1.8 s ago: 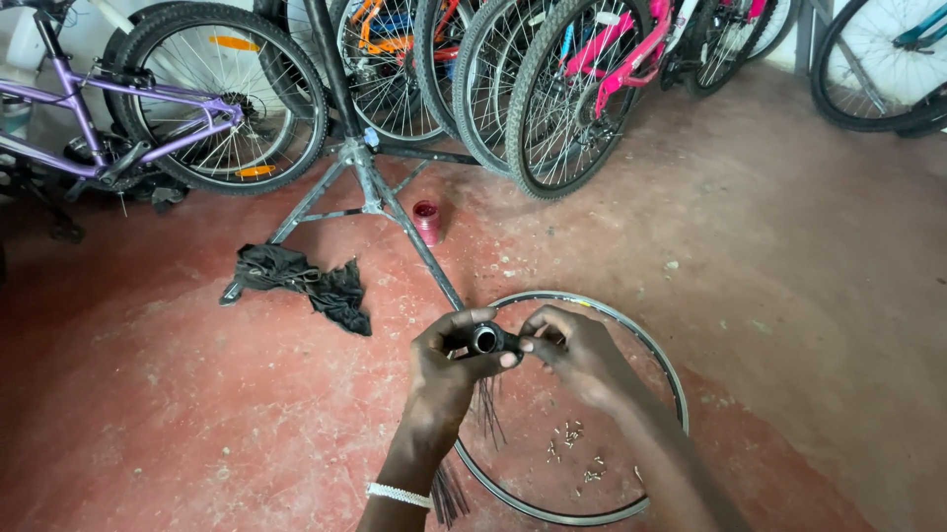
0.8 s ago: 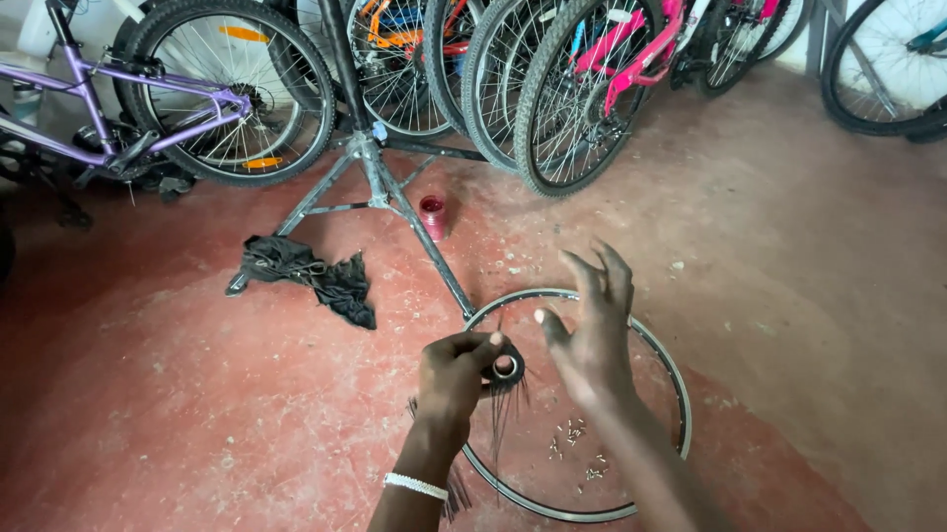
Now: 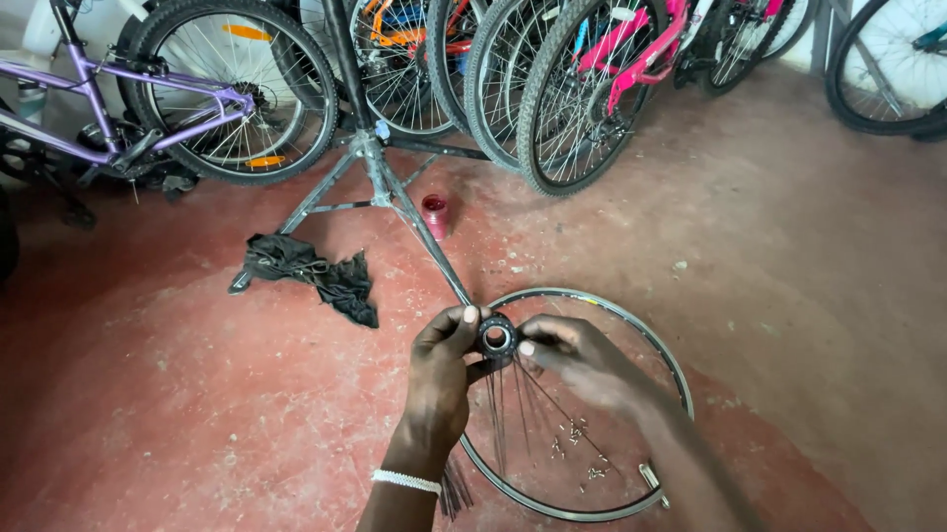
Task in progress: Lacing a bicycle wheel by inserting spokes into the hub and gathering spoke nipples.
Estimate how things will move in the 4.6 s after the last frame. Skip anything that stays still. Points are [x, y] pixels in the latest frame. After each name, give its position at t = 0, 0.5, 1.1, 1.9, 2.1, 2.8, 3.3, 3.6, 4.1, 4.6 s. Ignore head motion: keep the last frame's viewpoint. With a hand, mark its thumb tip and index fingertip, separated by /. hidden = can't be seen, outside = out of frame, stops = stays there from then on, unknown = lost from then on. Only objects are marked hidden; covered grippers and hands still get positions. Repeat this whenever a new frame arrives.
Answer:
black bicycle hub with spokes: [497, 337] [497, 338] [506, 336] [515, 342] [514, 338] [514, 341] [511, 337] [516, 338] [516, 339] [509, 360]
left hand: [469, 315]/[486, 314] [469, 314]/[485, 316] [491, 330]/[491, 320] [511, 335]/[501, 332] [514, 330]/[505, 327] [502, 326]/[503, 326] [485, 312]/[497, 324] [491, 321]/[500, 326] [492, 320]/[486, 310] [487, 318]/[502, 339]
right hand: [529, 355]/[518, 357] [521, 368]/[518, 370] [524, 368]/[527, 368] [536, 370]/[536, 365] [534, 369]/[535, 360] [535, 362]/[535, 364] [537, 358]/[538, 351] [539, 358]/[539, 352] [536, 365]/[539, 361] [556, 309]/[550, 327]

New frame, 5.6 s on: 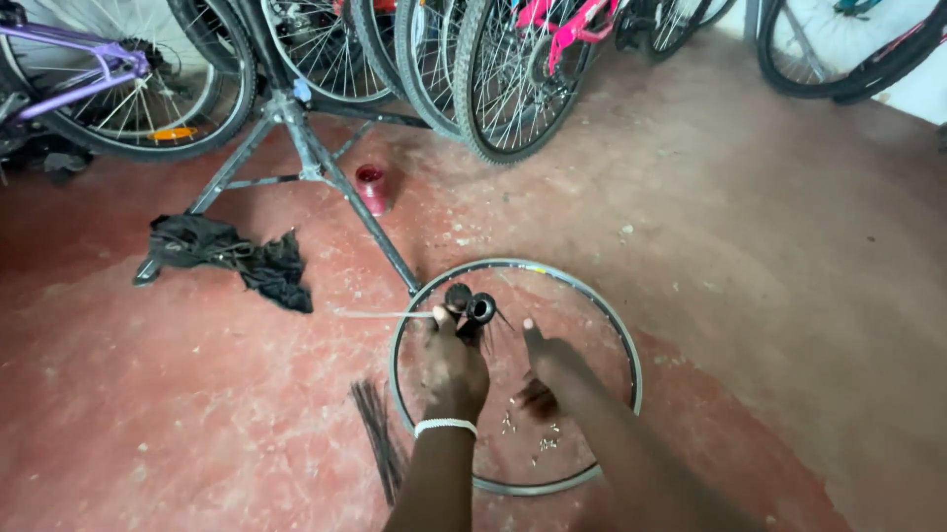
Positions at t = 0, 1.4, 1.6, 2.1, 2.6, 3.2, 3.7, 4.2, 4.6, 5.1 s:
bunch of silver spoke nipples: [530, 429] [530, 429] [530, 429] [530, 429] [530, 429] [499, 368] [473, 371] [477, 379] stops
left hand: [441, 313]/[464, 310] [474, 374]/[477, 368] [491, 374]/[481, 374] [470, 371]/[473, 367] [473, 384]/[471, 374] [457, 350]/[486, 352] [444, 352]/[474, 355] [440, 366]/[481, 360] stops
right hand: [504, 330]/[525, 365] [550, 340]/[542, 338] [537, 360]/[539, 349] [525, 363]/[527, 349] [528, 370]/[530, 366] [505, 353]/[499, 353] [514, 364]/[513, 361] [492, 379]/[484, 372] [520, 367]/[508, 350] [519, 372]/[518, 368]

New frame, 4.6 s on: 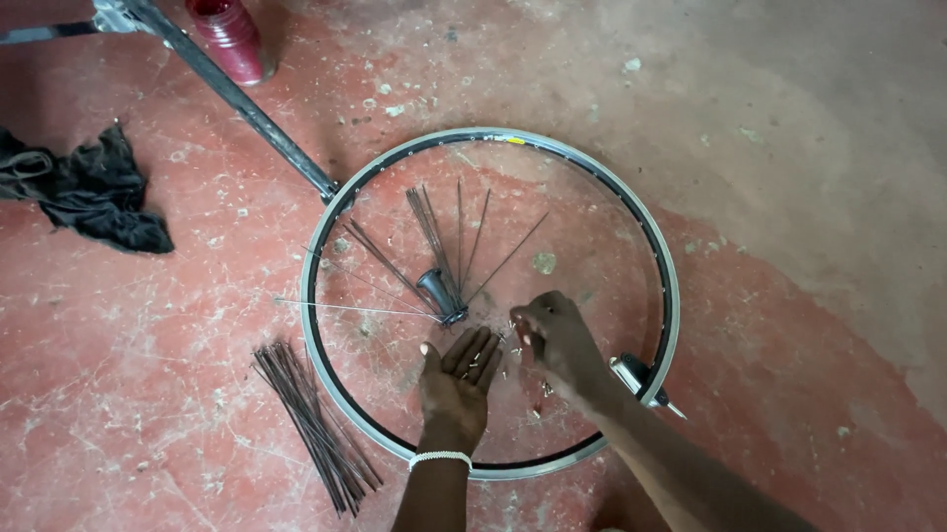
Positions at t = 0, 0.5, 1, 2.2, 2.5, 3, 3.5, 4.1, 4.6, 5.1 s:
right hand: [527, 337]/[510, 316] [525, 341]/[523, 337] [516, 343]/[508, 330] [529, 352]/[523, 337] [521, 362]/[516, 353] [517, 359]/[520, 352] [520, 372]/[533, 364] [506, 370]/[502, 360] [517, 368]/[508, 361] [515, 351]/[506, 342]

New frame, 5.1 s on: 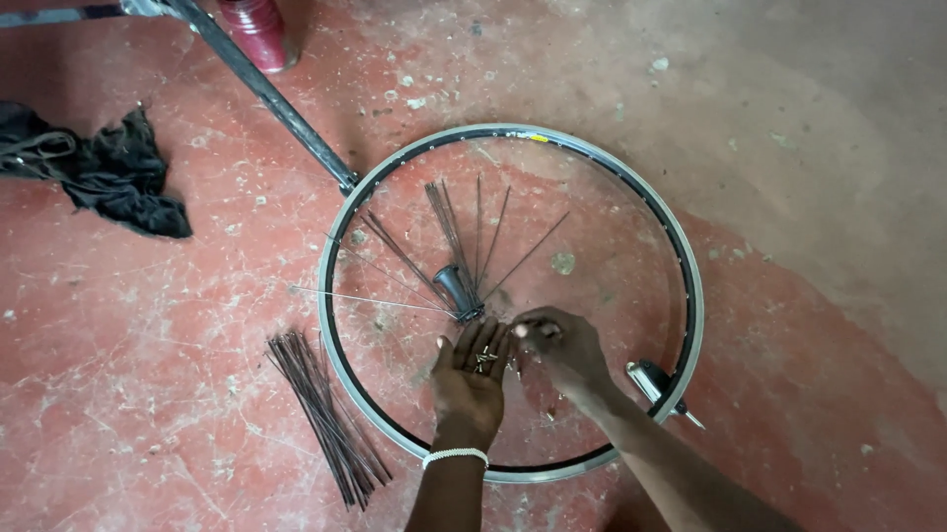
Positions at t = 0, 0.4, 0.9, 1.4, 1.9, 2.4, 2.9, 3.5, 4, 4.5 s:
right hand: [524, 336]/[514, 327] [526, 343]/[520, 332] [504, 347]/[498, 331] [513, 345]/[512, 333] [522, 330]/[517, 319] [525, 345]/[525, 336] [523, 359]/[515, 346] [515, 340]/[510, 327] [546, 376]/[539, 370] [524, 374]/[527, 370]

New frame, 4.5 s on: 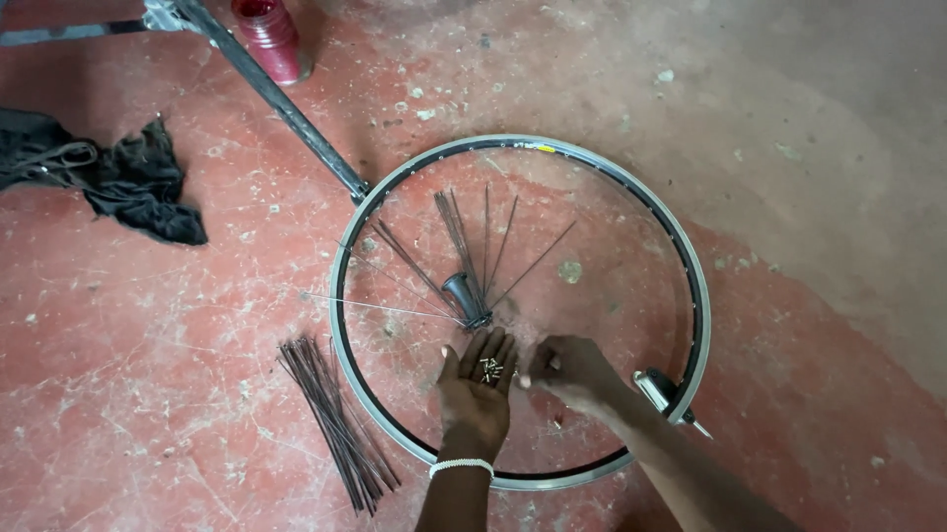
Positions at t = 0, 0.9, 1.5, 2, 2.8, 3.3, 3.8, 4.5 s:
bunch of silver spoke nipples: [490, 369] [484, 369] [491, 372] [463, 386] [472, 388] [471, 390] [500, 367] [497, 362]
left hand: [446, 350]/[484, 334] [440, 356]/[472, 336] [445, 352]/[483, 335] [418, 360]/[457, 353] [433, 363]/[465, 353] [431, 363]/[464, 358] [494, 344]/[510, 330] [439, 327]/[503, 290]
right hand: [532, 383]/[535, 380] [518, 389]/[521, 370] [521, 365]/[515, 364] [576, 354]/[591, 396] [540, 367]/[561, 432] [548, 348]/[544, 396] [545, 357]/[551, 375] [545, 314]/[521, 329]

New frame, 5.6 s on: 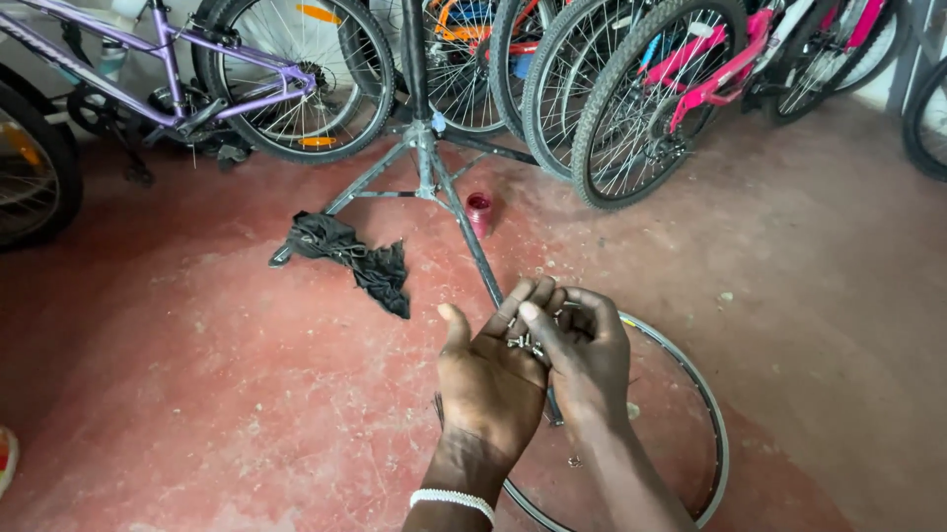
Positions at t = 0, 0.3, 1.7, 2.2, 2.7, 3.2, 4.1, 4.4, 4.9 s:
bunch of silver spoke nipples: [527, 343] [528, 342] [516, 315] [507, 309] [499, 302] [497, 294] [484, 270] [492, 269] [530, 265]
left hand: [437, 307]/[528, 284] [459, 308]/[524, 287] [442, 275]/[515, 250] [435, 265]/[508, 239] [428, 261]/[503, 232] [409, 257]/[485, 221] [404, 240]/[473, 198] [412, 235]/[479, 197] [407, 237]/[481, 201]
right hand: [534, 317]/[555, 295] [578, 312]/[555, 312] [526, 284]/[524, 284] [514, 281]/[513, 280] [530, 261]/[512, 274] [526, 238]/[504, 260] [509, 261]/[497, 259] [535, 246]/[507, 252] [486, 273]/[488, 265]

